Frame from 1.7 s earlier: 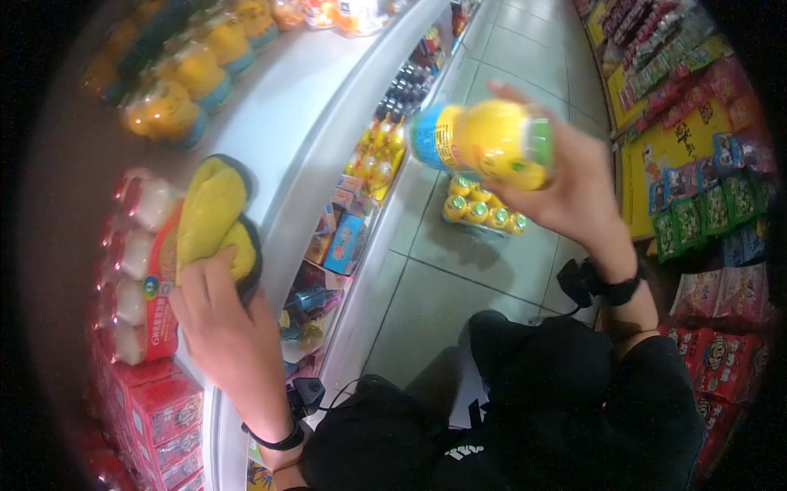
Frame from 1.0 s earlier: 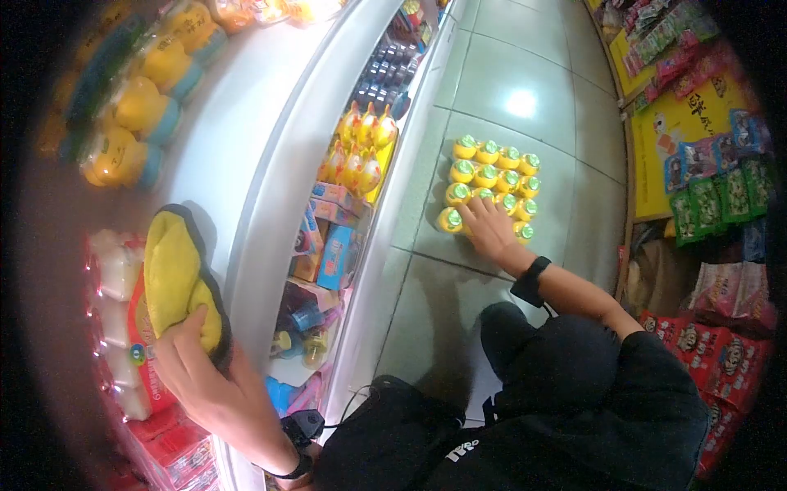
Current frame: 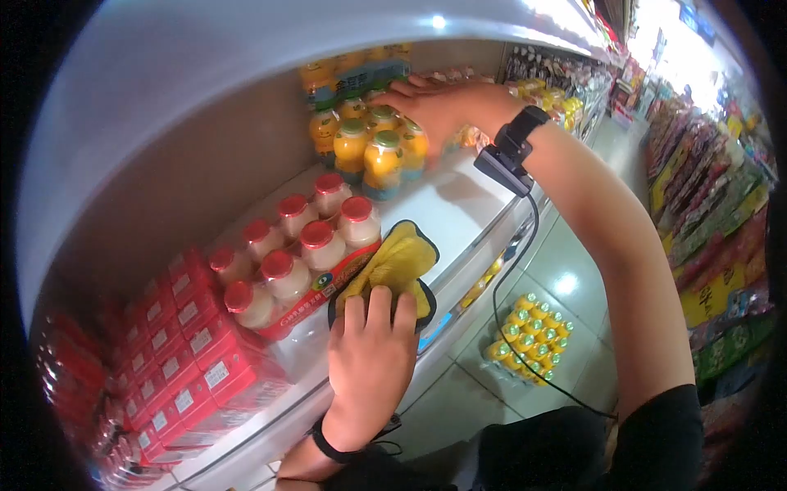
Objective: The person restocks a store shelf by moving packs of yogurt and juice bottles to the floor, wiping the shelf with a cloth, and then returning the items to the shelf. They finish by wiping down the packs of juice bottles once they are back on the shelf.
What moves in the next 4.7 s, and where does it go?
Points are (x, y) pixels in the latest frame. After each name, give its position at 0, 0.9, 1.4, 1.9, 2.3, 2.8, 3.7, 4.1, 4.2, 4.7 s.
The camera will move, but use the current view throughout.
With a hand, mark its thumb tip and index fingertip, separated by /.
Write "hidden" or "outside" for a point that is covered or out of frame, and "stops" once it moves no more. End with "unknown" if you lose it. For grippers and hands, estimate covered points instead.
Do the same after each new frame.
four-pack of yellow juice bottles: (403, 153) (437, 164) (448, 169) (452, 213) (540, 249) (525, 374) (504, 396) (508, 399) (508, 400) (515, 396)
four-pack of yellow juice bottles: (363, 135) (381, 160) (387, 162) (428, 156) (582, 175) (523, 337) (512, 375) (516, 376) (518, 380) (532, 379)
left hand: (396, 329)/(399, 299) (394, 322)/(399, 301) (397, 322)/(401, 300) (394, 321)/(399, 305) (392, 326)/(398, 298) (474, 362)/(470, 364) (486, 376)/(473, 365) (485, 369)/(483, 365) (485, 373)/(484, 367) (482, 378)/(482, 366)
right hand: (434, 159)/(372, 100) (430, 180)/(384, 118) (437, 187)/(375, 129) (467, 187)/(425, 152) (558, 242)/(616, 192) (520, 385)/(529, 341) (502, 399)/(507, 363) (503, 398)/(500, 373) (502, 400)/(499, 376) (511, 402)/(509, 381)

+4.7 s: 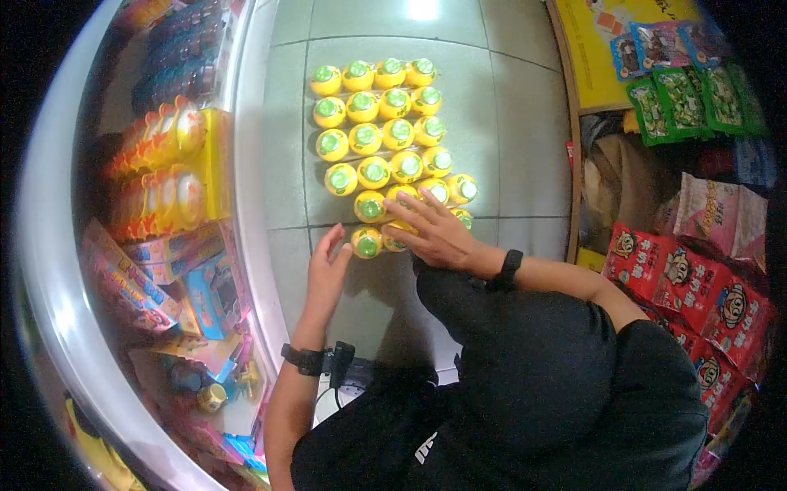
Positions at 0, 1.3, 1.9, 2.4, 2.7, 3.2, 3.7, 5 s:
four-pack of yellow juice bottles: hidden hidden hidden hidden (514, 71) (465, 124) stops
left hand: (348, 242)/(339, 220) (155, 446)/(115, 440) (156, 451)/(117, 444) (150, 439)/(112, 440) (143, 449)/(112, 448) (141, 444)/(111, 445) (153, 459)/(119, 449) (147, 443)/(115, 442)

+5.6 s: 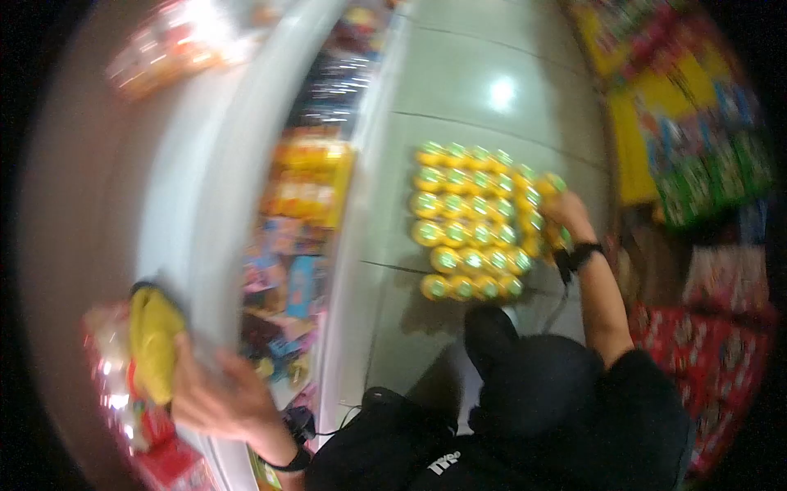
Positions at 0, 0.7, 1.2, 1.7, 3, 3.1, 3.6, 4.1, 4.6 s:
yellow cloth with dark edging: (154, 341) (154, 341) (172, 373) (173, 366) (142, 97) hidden hidden hidden (143, 115)
left hand: (211, 345)/(181, 332) (216, 417)/(176, 395) (106, 416)/(91, 401) (108, 396)/(103, 386) (224, 311)/(182, 287) (223, 308)/(186, 285) (221, 300)/(185, 278) (216, 303)/(181, 270) (380, 347)/(364, 307)
right hand: (543, 204)/(554, 202) (286, 340)/(207, 302) (159, 372)/(126, 335) (179, 366)/(137, 332) (85, 127)/(78, 123) (65, 153)/(58, 152) (111, 214)/(111, 222) (121, 220)/(117, 241) (124, 92)/(123, 79)

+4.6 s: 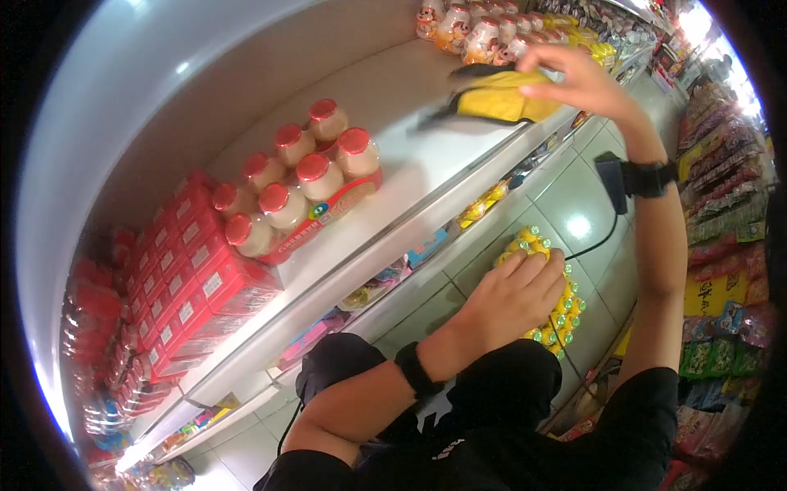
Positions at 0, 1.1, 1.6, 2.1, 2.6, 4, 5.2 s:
yellow cloth with dark edging: (502, 97) (451, 165) (429, 131) hidden hidden (437, 118) (440, 125)
left hand: (542, 286)/(553, 265) (537, 281)/(544, 263) (546, 289)/(556, 269) (534, 270)/(538, 254) (542, 295)/(547, 280) (550, 336)/(558, 326) (528, 309)/(527, 299)
right hand: (527, 91)/(522, 77) (470, 188)/(450, 158) (435, 119)/(413, 107) (381, 73)/(378, 67) (425, 159)/(419, 115) (448, 158)/(421, 135) (463, 151)/(457, 140)

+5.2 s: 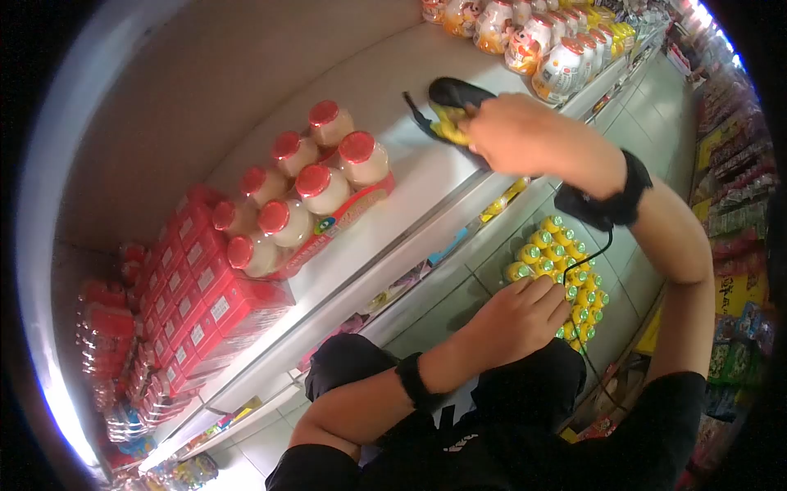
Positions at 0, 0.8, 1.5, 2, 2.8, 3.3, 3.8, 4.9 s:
yellow cloth with dark edging: (455, 117) (455, 179) (318, 292) (569, 63) (320, 206) stops
four-pack of yellow juice bottles: (514, 317) (514, 317) (514, 317) (514, 317) (514, 317) (522, 324) (516, 329) (516, 241)
left hand: (550, 319)/(550, 309) (541, 369)/(534, 358) (502, 371)/(494, 363) (516, 369)/(511, 366) (476, 319)/(480, 315) (496, 316)/(503, 292) (490, 317)/(506, 301) (541, 261)/(532, 242)
right hand: (481, 147)/(474, 134) (431, 219)/(392, 199) (323, 333)/(317, 320) (600, 81)/(597, 37) (590, 263)/(585, 253) (538, 355)/(554, 349) (524, 353)/(538, 338) (527, 309)/(546, 281)

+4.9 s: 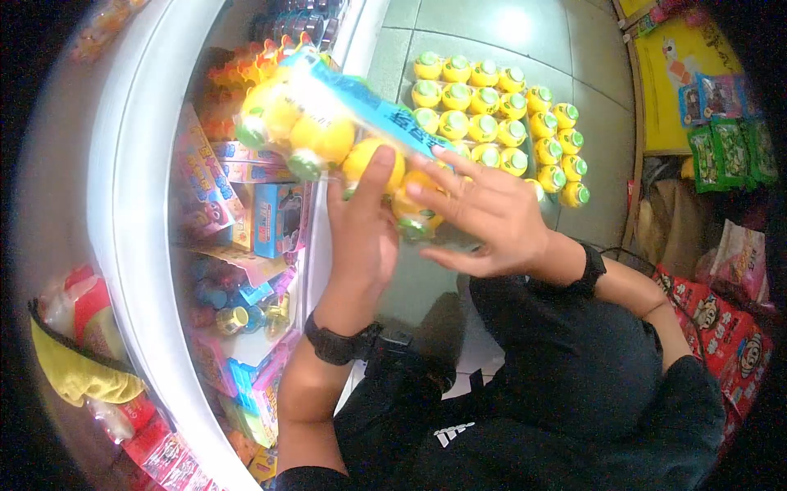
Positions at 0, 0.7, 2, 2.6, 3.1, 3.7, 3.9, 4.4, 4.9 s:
four-pack of yellow juice bottles: (350, 141) (216, 30) (101, 126) (89, 119) (94, 116) (94, 116) (94, 116) (94, 116) (71, 142)
four-pack of yellow juice bottles: hidden hidden (490, 186) (483, 188) (458, 180) hidden (41, 206) (46, 198) (49, 175)
left hand: (383, 150)/(363, 126) (241, 88)/(184, 72) unknown
right hand: (432, 232)/(417, 177) (331, 216)/(317, 27) (490, 155)/(482, 129) (485, 202)/(488, 178) (476, 208)/(472, 156) unknown

